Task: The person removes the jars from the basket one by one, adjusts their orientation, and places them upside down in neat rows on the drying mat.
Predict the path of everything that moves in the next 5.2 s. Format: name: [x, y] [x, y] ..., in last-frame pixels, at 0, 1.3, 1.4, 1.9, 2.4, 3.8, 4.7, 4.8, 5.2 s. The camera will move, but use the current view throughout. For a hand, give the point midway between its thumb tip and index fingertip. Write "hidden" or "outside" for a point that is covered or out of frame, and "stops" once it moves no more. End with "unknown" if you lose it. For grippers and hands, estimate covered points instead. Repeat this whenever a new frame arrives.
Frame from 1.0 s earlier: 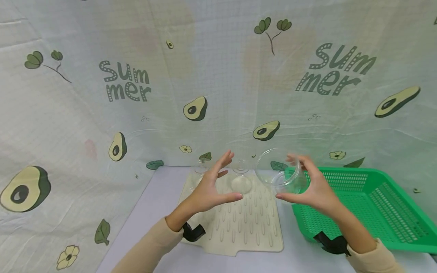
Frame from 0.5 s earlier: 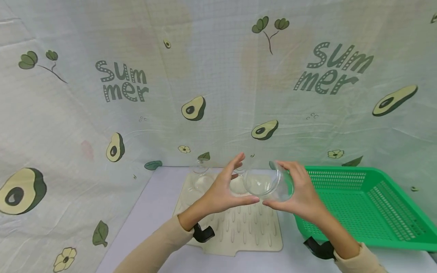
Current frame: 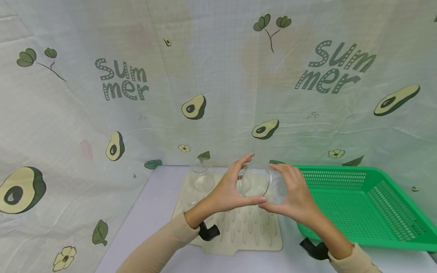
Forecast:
clear plastic jar: [263, 183] [260, 185] [260, 185] [259, 182] [255, 178] [251, 175] stops
left hand: [260, 178] [261, 182] [260, 182] [254, 178] [246, 173] [237, 168] stops
right hand: [268, 188] [262, 191] [262, 191] [275, 182] [283, 176] [269, 176] [264, 174] [264, 174] [267, 172]

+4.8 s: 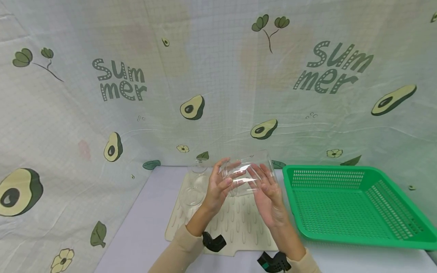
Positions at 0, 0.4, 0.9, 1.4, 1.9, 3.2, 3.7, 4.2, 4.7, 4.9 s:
clear plastic jar: [248, 175] [249, 175] [256, 174] [259, 178] [260, 181] [248, 193] [244, 200] [241, 203] [238, 207] [236, 206]
left hand: [233, 169] [233, 169] [223, 166] [206, 167] [187, 177] [181, 215] [184, 221] [186, 224] stops
right hand: [263, 174] [266, 173] [272, 171] [272, 173] [268, 177] [254, 194] [248, 198] [246, 201] [242, 203] [240, 205]

